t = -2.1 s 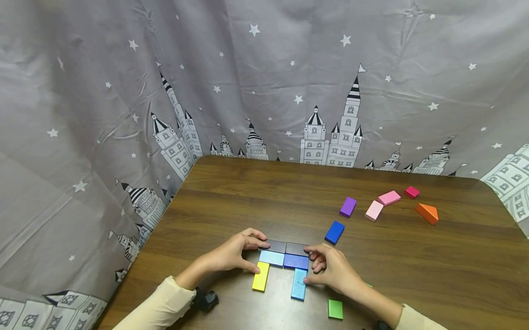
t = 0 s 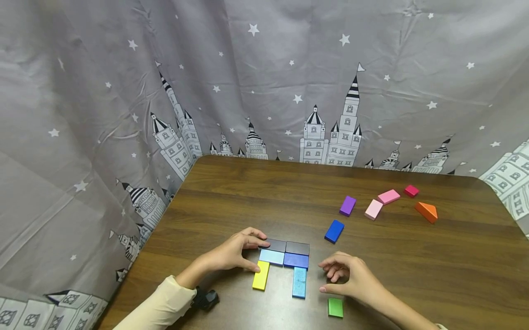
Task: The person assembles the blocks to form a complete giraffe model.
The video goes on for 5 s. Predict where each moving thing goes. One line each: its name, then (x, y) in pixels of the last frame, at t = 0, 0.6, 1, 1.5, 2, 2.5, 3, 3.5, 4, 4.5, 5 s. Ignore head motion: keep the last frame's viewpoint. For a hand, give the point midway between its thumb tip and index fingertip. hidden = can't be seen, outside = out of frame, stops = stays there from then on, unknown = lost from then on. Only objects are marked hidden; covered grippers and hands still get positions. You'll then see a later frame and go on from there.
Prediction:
green square block: (336, 307) (336, 307) (335, 307) (334, 307) (319, 302) (289, 298) (271, 294) (266, 294) (261, 298) stops
right hand: (310, 278) (326, 304) (326, 308) (324, 308) (310, 303) (281, 301) (263, 297) (257, 295) (253, 299) stops

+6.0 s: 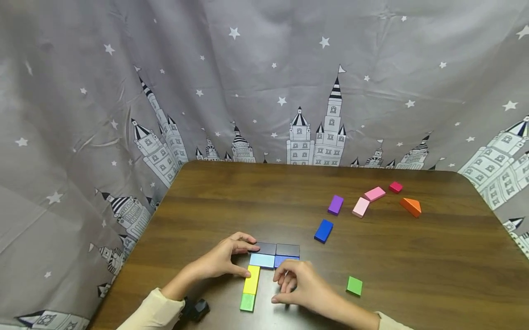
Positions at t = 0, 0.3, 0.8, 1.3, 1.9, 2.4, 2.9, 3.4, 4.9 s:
green square block: (355, 286) (355, 286) (355, 286) (355, 286) (355, 284) (355, 284) (354, 283) (343, 282) (294, 310)
right hand: (264, 292) (291, 274) (330, 265) (339, 273) (339, 282) (342, 285) (342, 284) (331, 283) (282, 309)

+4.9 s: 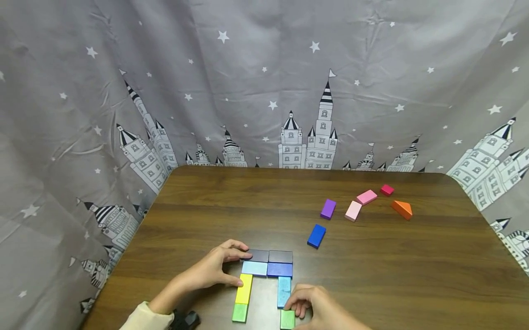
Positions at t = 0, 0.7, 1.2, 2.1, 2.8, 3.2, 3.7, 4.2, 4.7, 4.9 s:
left hand: (239, 269) (239, 268) (240, 268) (240, 268) (240, 268) (240, 268) (239, 268) (239, 265) (230, 253) (224, 250)
right hand: (276, 320) (274, 315) (275, 317) (274, 317) (274, 317) (279, 298) (278, 272) stops

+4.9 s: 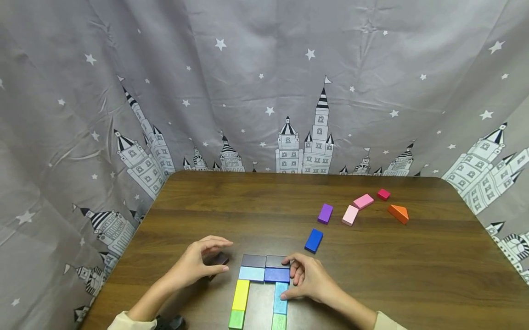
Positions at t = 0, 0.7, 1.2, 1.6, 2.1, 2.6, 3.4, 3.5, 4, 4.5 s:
dark brown rectangular block: (220, 261) (215, 266) (216, 265) (219, 265) (225, 267) (227, 268) (227, 268) (231, 265) stops
left hand: (221, 256) (211, 263) (210, 264) (214, 263) (220, 264) (222, 266) (223, 266) (223, 264) (238, 265) (240, 267)
right hand: (271, 279) (271, 279) (271, 280) (272, 280) (271, 280) (272, 280) (272, 280) (272, 279) (288, 258) (309, 241)

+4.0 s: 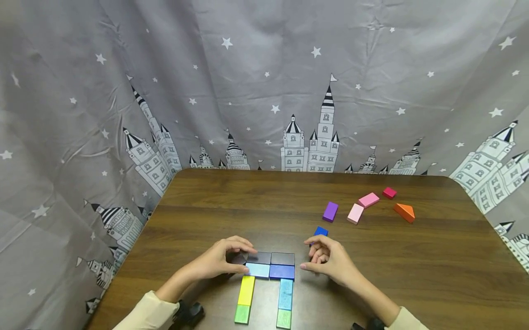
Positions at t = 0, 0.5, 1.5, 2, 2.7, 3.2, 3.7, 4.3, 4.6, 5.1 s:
dark blue rectangular block: (321, 233) (321, 233) (319, 239) (308, 255) (302, 261) stops
right hand: (293, 255) (314, 238) (310, 241) (300, 256) (294, 262) (294, 261) (294, 260) (295, 258) (303, 238) (320, 213)

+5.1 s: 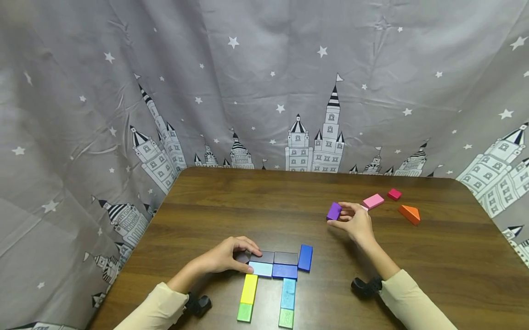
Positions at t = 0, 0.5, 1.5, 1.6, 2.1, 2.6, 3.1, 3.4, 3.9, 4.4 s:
purple rectangular block: (334, 212) (334, 212) (326, 219) (325, 220) (313, 229) (310, 230) (310, 231) stops
right hand: (324, 213) (324, 213) (319, 221) (317, 222) (305, 229) (303, 231) stops

